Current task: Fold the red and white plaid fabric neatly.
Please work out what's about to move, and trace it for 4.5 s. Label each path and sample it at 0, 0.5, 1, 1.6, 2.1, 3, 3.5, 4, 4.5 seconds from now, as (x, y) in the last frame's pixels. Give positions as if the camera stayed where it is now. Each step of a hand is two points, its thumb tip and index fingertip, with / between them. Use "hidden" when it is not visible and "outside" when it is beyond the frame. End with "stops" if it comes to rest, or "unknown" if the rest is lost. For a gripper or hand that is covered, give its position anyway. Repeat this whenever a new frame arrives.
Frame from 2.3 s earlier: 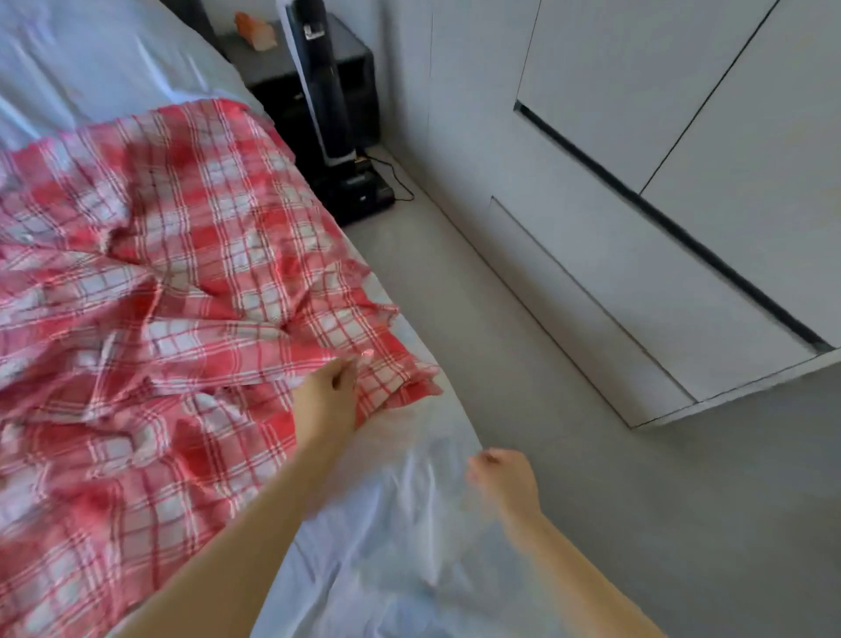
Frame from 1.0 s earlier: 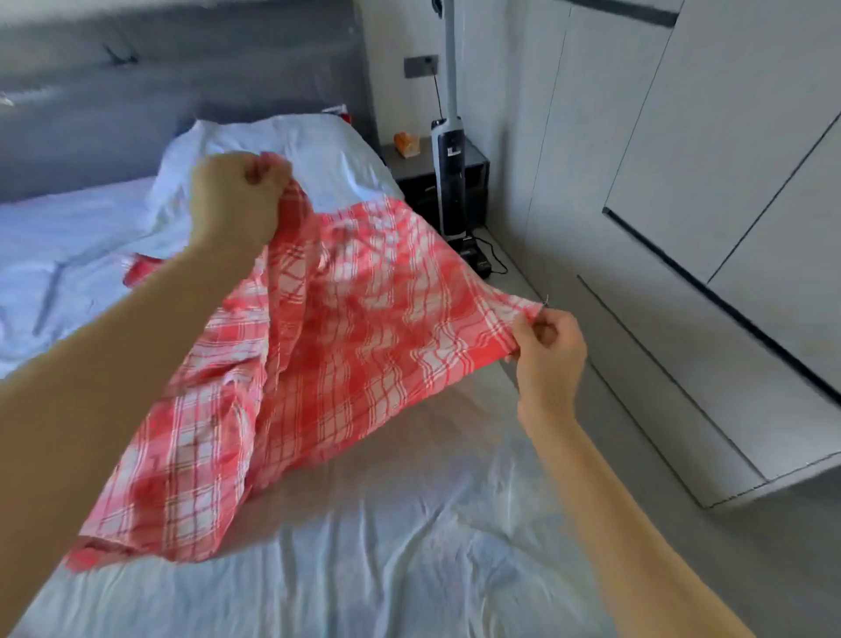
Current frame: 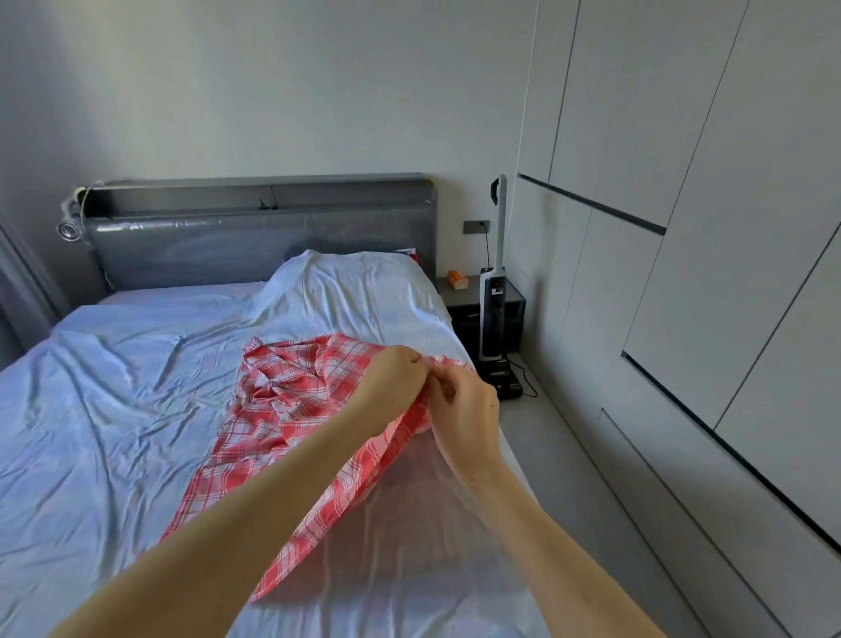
red and white plaid fabric: (296, 414) (294, 406) (279, 394) (321, 346) (343, 364) (352, 473) (300, 486) (279, 419) (301, 410)
left hand: (426, 358)/(428, 387) (421, 369)/(422, 389) (341, 235)/(338, 231) (290, 352)/(292, 342) (349, 386)/(344, 393) (361, 400)/(343, 383) (311, 442)/(296, 425) (235, 460)/(257, 440) (327, 486)/(324, 488)
right hand: (432, 376)/(416, 380) (409, 394)/(401, 354) (342, 209)/(350, 229) (325, 134)/(335, 162) (344, 133)/(353, 162) (418, 360)/(431, 322) (308, 414)/(332, 414) (267, 284)/(282, 289) (271, 242)/(278, 248)

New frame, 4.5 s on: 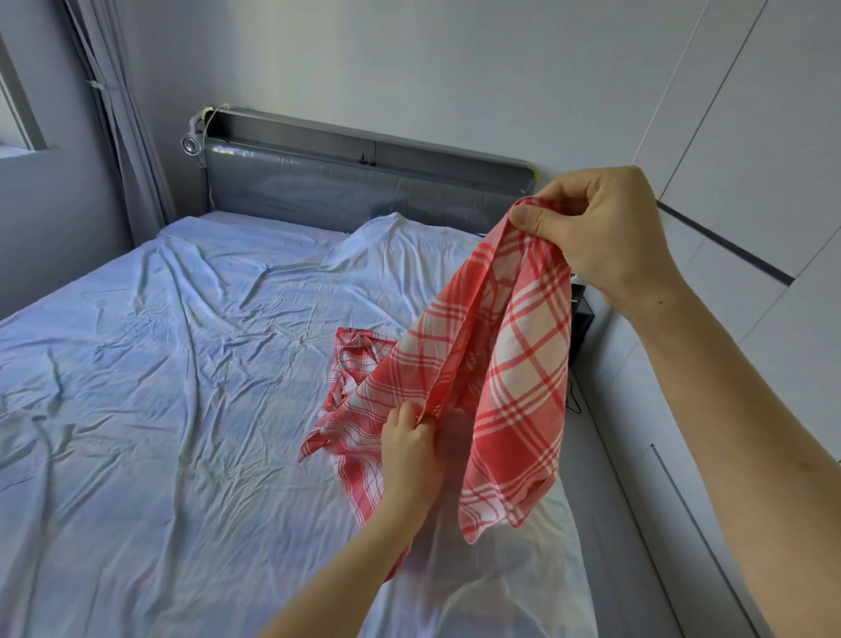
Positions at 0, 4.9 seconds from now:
red and white plaid fabric: (453, 362) (224, 469)
left hand: (432, 436)/(431, 437) outside
right hand: (509, 202)/(517, 208) outside

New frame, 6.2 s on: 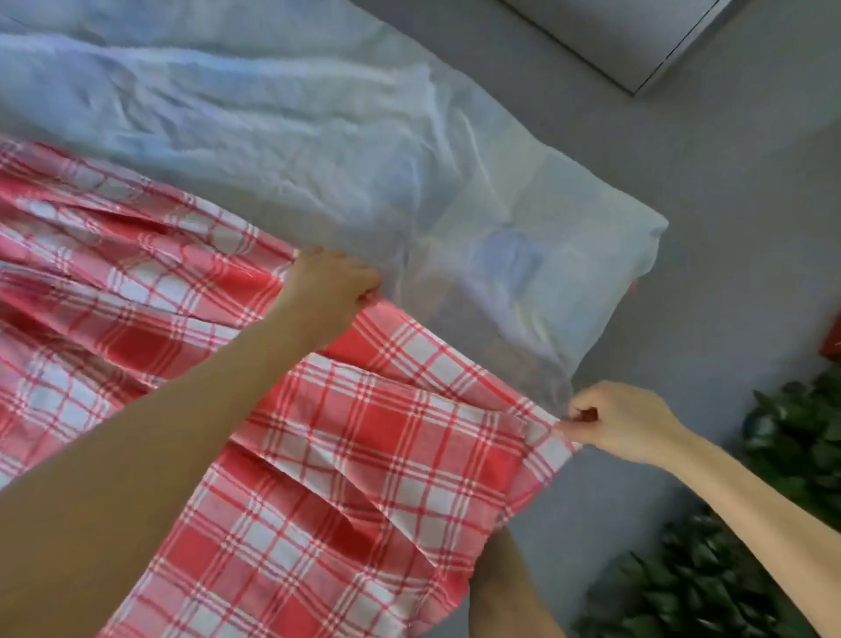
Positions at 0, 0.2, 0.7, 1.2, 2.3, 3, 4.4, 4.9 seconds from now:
red and white plaid fabric: (263, 428) (282, 423) (230, 442) (293, 448) (32, 345) outside outside outside
left hand: (357, 314)/(353, 311) (361, 300)/(355, 282) (271, 376)/(275, 366) (262, 234)/(264, 235) (99, 246)/(112, 244) outside outside outside
right hand: (551, 416)/(599, 429) (575, 393)/(602, 417) (480, 429)/(494, 430) (597, 476)/(604, 512) (259, 226)/(267, 232) (42, 147)/(74, 140) outside outside

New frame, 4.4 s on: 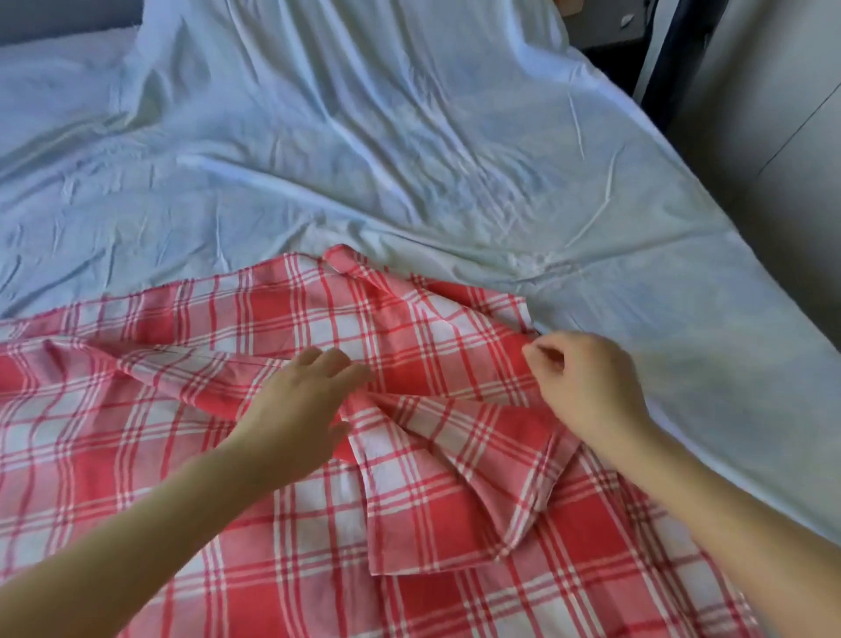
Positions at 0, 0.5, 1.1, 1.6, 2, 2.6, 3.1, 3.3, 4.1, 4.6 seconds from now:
red and white plaid fabric: (355, 487) (338, 512) (282, 487) outside outside outside outside outside hidden hidden
left hand: (340, 438)/(370, 390) (356, 456)/(401, 446) (387, 513)/(412, 513) outside outside outside outside outside unknown
right hand: (525, 344)/(531, 358) (497, 255)/(506, 269) (445, 366)/(497, 332) (471, 455)/(467, 436) (517, 549)/(505, 528) outside outside outside unknown

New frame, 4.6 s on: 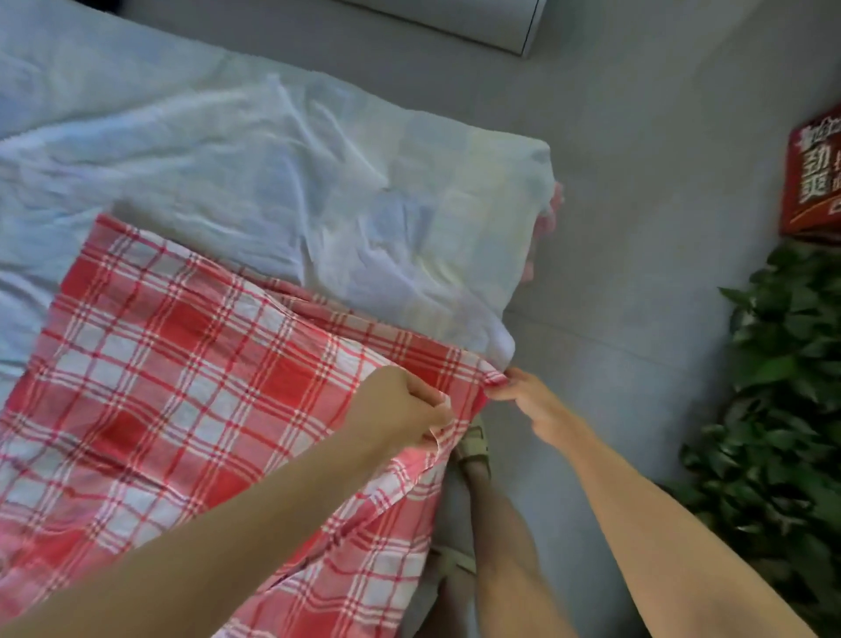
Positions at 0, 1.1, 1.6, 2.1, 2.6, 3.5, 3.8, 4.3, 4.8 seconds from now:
red and white plaid fabric: (223, 441) (202, 496) outside outside outside outside outside hidden hidden
left hand: (448, 414)/(453, 413) (428, 440)/(419, 447) (346, 548)/(371, 538) (314, 575)/(327, 577) (297, 595)/(292, 593) outside outside unknown
right hand: (480, 396)/(479, 383) (504, 396)/(509, 400) (367, 507)/(352, 489) (346, 569)/(292, 544) (294, 598)/(286, 585) outside outside unknown

